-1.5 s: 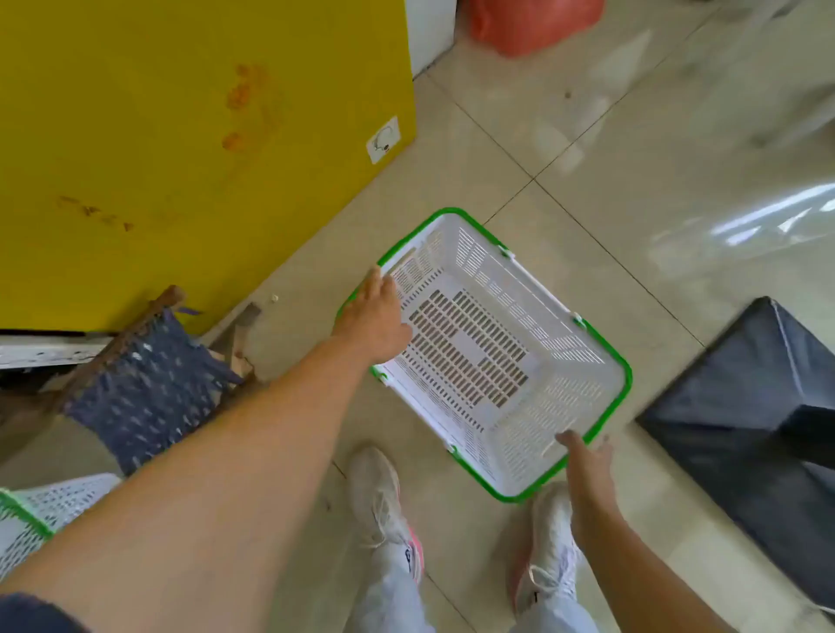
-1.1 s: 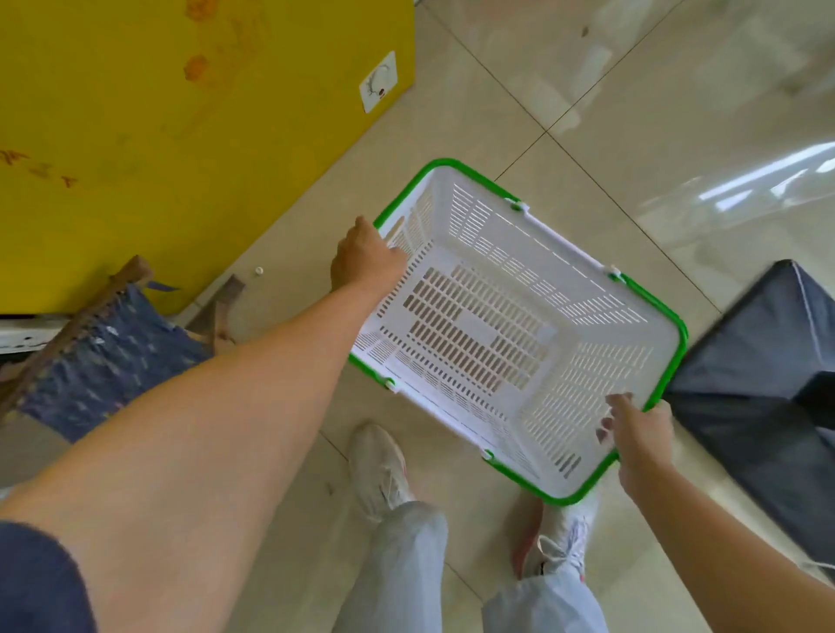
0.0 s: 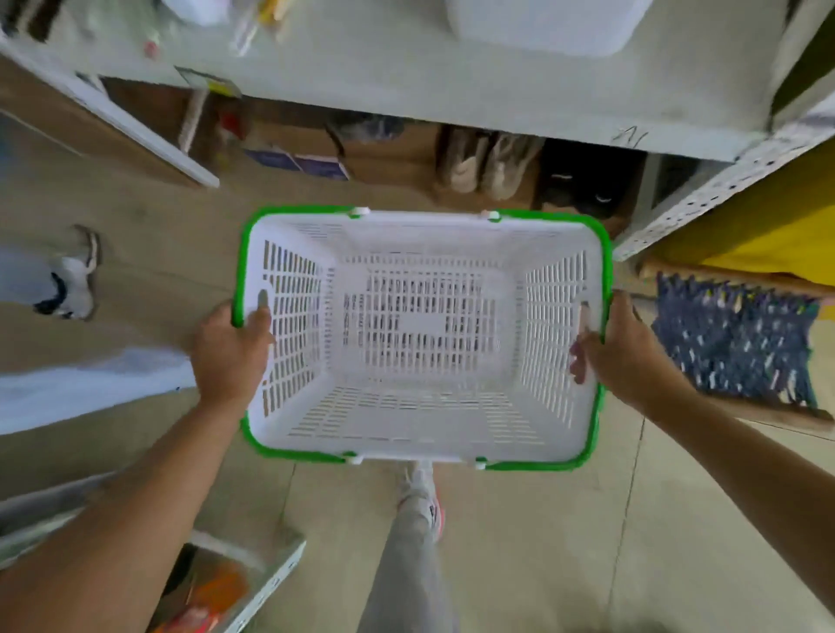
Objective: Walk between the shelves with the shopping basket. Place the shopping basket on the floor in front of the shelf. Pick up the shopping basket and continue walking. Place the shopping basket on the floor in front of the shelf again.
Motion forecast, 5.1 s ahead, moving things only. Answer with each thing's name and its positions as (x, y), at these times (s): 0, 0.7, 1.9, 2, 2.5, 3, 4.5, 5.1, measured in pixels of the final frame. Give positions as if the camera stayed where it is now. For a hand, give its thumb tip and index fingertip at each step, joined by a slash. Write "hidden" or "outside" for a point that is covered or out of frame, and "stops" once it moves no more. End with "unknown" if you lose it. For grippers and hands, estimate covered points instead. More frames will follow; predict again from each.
white shopping basket with green rim: (423, 334) (414, 320) outside outside outside outside outside outside
left hand: (259, 309)/(267, 330) (307, 306)/(302, 305) outside outside outside outside outside outside
right hand: (587, 333)/(588, 317) (519, 323)/(534, 312) outside outside outside outside outside outside

